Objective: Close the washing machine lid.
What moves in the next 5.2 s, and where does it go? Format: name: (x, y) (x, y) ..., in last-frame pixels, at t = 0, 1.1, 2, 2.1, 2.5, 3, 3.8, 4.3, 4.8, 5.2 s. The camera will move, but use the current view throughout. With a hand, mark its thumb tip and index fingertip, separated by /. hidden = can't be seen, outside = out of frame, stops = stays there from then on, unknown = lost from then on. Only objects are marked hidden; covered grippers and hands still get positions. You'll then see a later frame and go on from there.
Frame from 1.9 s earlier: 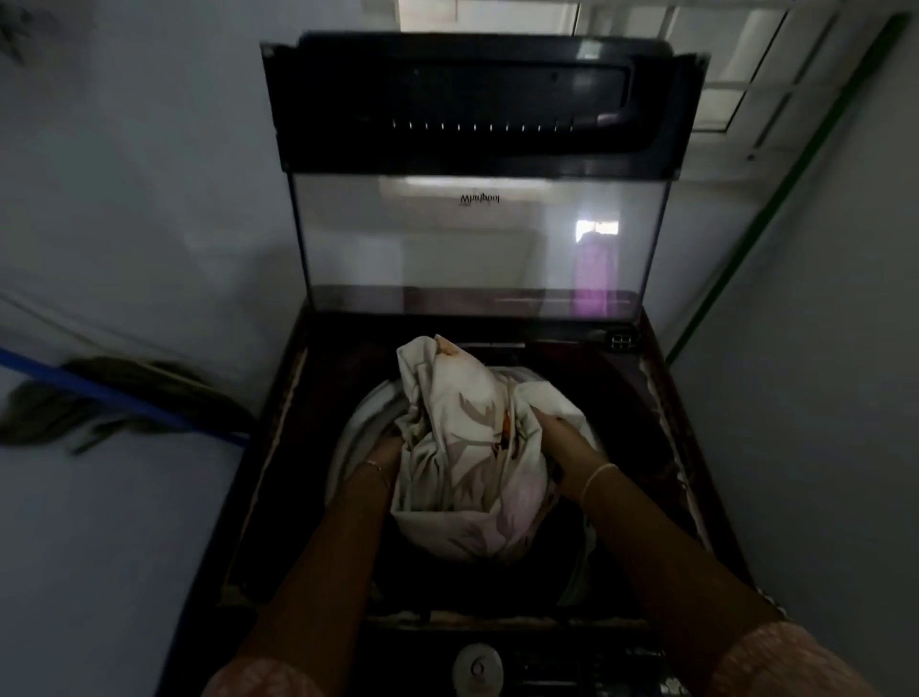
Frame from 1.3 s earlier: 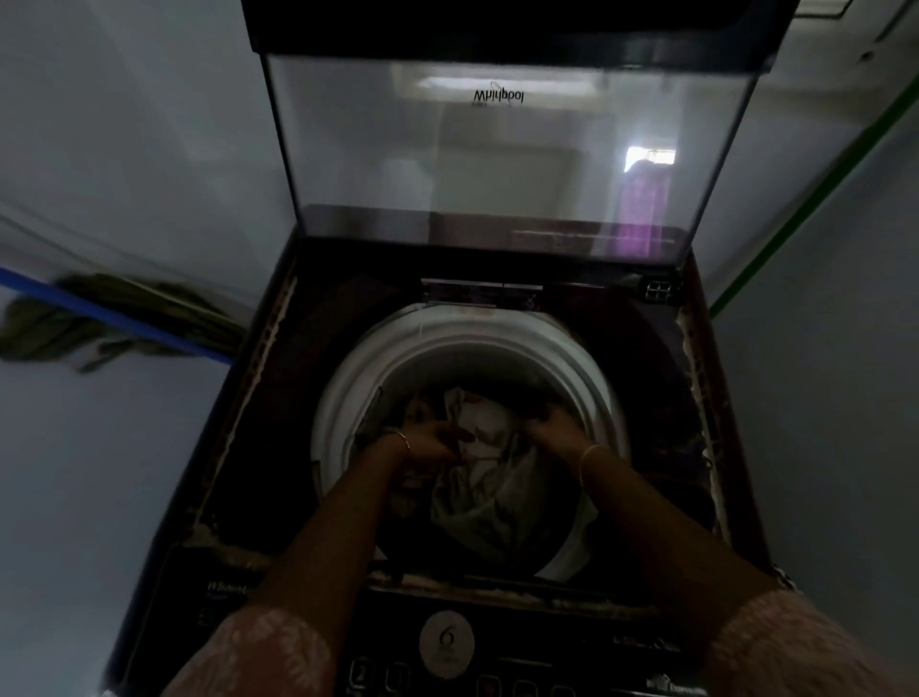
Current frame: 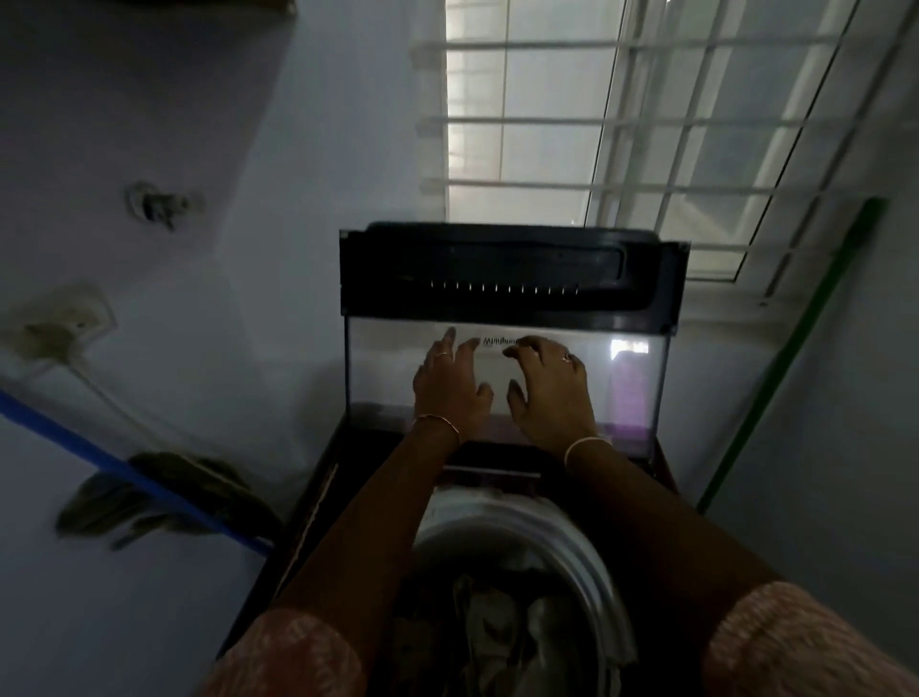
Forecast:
glass washing machine lid with black handle: (508, 333) (509, 339) (508, 349) (508, 352) (507, 379) (502, 462) (502, 482) (501, 382) (501, 344) (501, 335)
left hand: (485, 383)/(472, 335) (500, 238)/(479, 211) (492, 245)/(474, 218) (490, 246)/(474, 225) (459, 268)/(454, 280) (475, 425)/(435, 411) (464, 473)/(429, 456) (457, 354)/(437, 276) (454, 311)/(452, 230) (464, 303)/(458, 224)
right hand: (515, 387)/(510, 351) (516, 240)/(537, 221) (531, 232)/(541, 231) (534, 234)/(541, 233) (548, 271)/(543, 274) (539, 435)/(532, 411) (540, 484)/(531, 451) (547, 272)/(542, 252) (508, 300)/(524, 237) (502, 296)/(523, 226)

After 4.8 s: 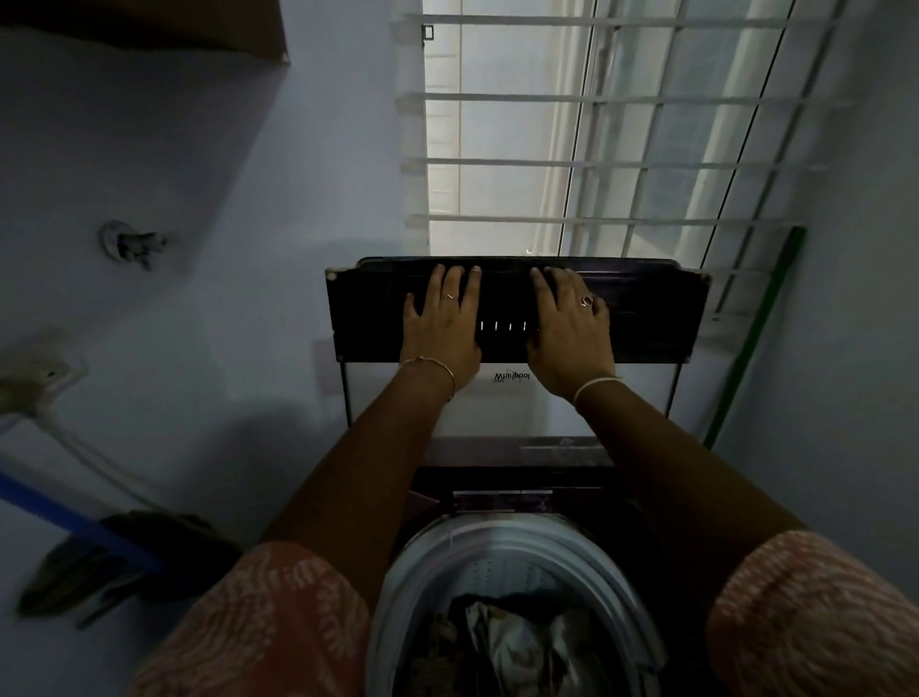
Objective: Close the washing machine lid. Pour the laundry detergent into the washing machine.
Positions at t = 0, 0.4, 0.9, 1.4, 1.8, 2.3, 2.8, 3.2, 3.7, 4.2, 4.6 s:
left hand: (475, 340)/(471, 264) (477, 332)/(468, 259) (480, 335)/(467, 261) (482, 421)/(462, 347) (451, 619)/(398, 523) outside outside outside outside outside outside
right hand: (528, 327)/(539, 269) (514, 324)/(529, 259) (512, 330)/(526, 263) (530, 429)/(534, 358) (481, 632)/(472, 523) outside outside outside outside outside outside

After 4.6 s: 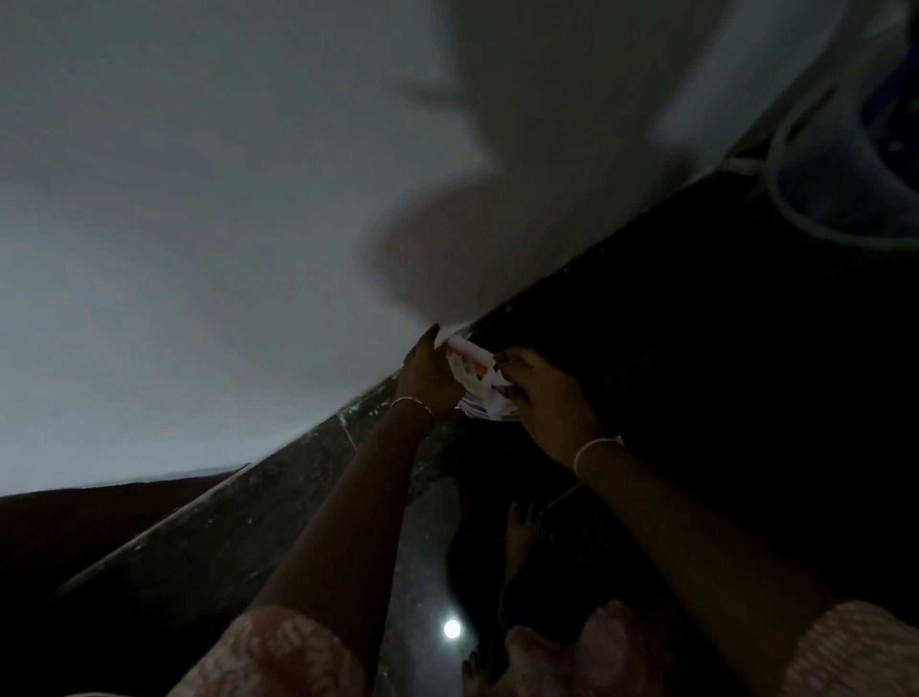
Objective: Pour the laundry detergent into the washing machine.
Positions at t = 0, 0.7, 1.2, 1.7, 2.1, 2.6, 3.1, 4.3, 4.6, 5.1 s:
colorful detergent packet: (481, 381) outside hidden hidden hidden hidden hidden hidden hidden hidden
left hand: (475, 383)/(438, 329) outside/(532, 637) unknown
right hand: (505, 389)/(497, 372) outside unknown

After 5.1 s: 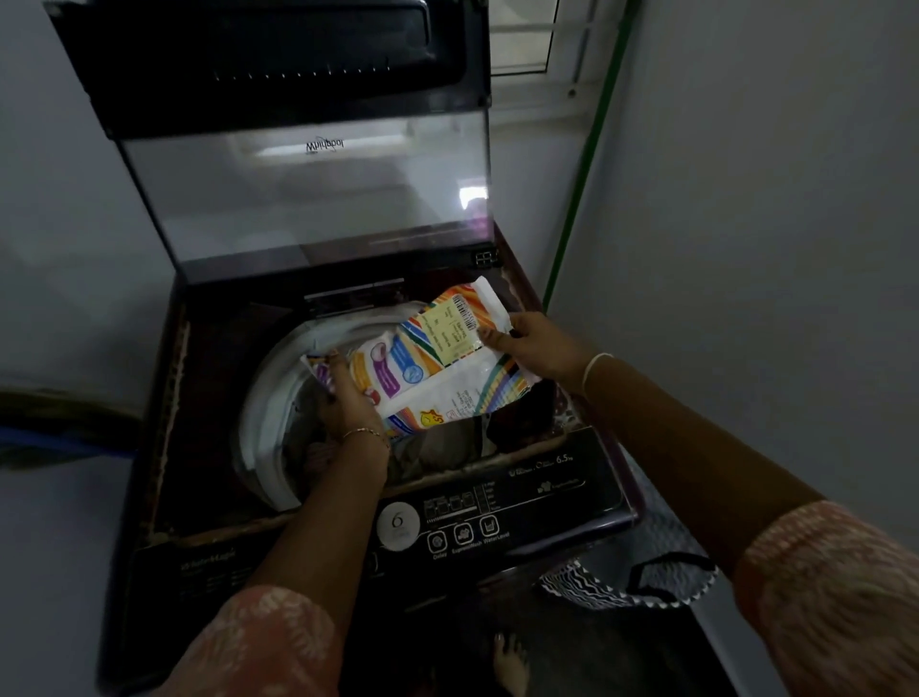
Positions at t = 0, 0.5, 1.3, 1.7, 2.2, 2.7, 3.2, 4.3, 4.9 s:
colorful detergent packet: (428, 362) (428, 360) (434, 345) (442, 339) (448, 335) (453, 332) (459, 330) (447, 332) (431, 321)
left hand: (347, 351)/(370, 364) (343, 328)/(352, 347) (353, 288)/(355, 312) (361, 279)/(360, 303) (369, 270)/(369, 300) (378, 260)/(375, 293) (387, 259)/(388, 297) (369, 267)/(372, 298) (338, 300)/(358, 334)
right hand: (483, 330)/(476, 341) (490, 342)/(488, 337) (504, 371)/(500, 338) (511, 369)/(506, 340) (518, 365)/(514, 336) (522, 363)/(519, 333) (527, 362)/(525, 334) (520, 364)/(518, 333) (505, 321)/(505, 305)

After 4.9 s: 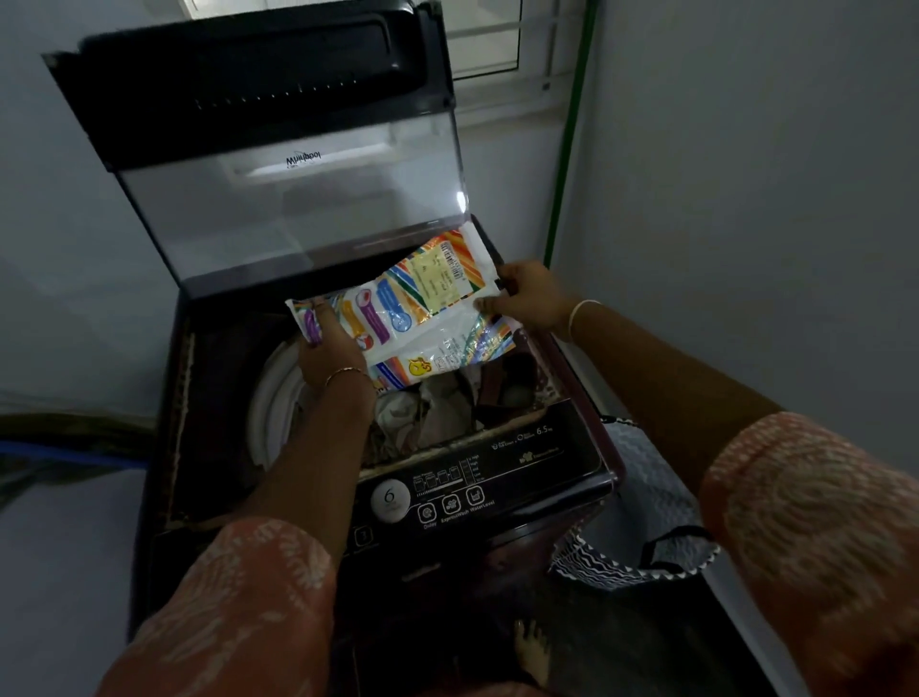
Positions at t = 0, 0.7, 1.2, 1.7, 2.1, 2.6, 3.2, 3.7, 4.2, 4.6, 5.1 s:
colorful detergent packet: (409, 312) (366, 304) (271, 336) (65, 558) outside outside outside outside outside outside outside
left hand: (321, 299)/(345, 330) (315, 331)/(345, 336) (248, 308)/(285, 307) (1, 554)/outside outside outside outside outside outside outside outside
right hand: (476, 305)/(478, 290) (355, 220)/(362, 226) (241, 242)/(244, 255) outside outside outside outside outside outside outside outside

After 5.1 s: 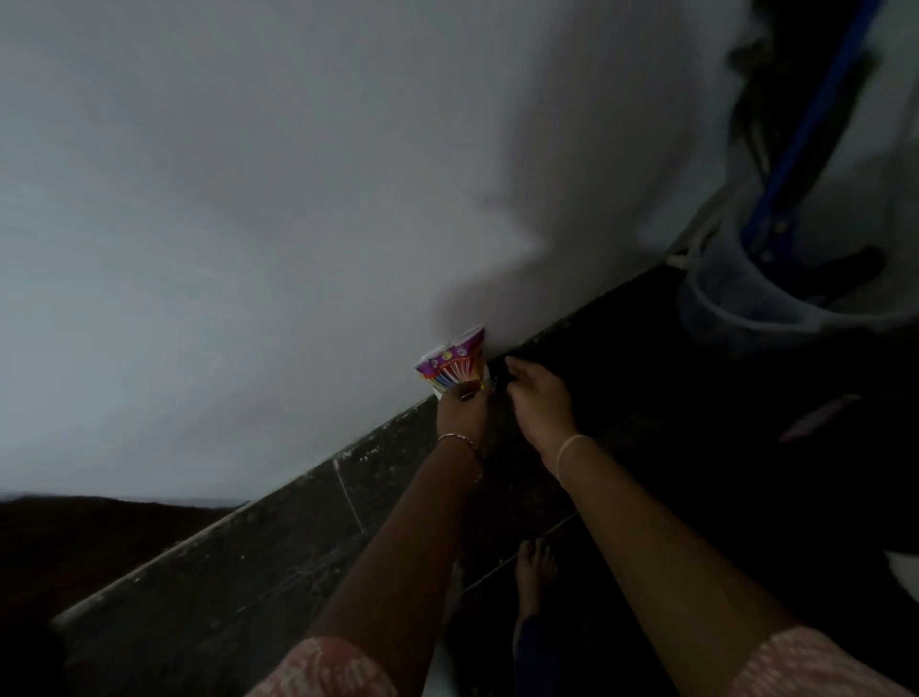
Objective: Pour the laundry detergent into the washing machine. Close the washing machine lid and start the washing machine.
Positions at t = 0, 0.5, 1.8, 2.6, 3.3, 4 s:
left hand: (488, 391)/(485, 388) (767, 430)/(737, 391) unknown
right hand: (508, 376)/(502, 359) (910, 445)/(842, 362) unknown

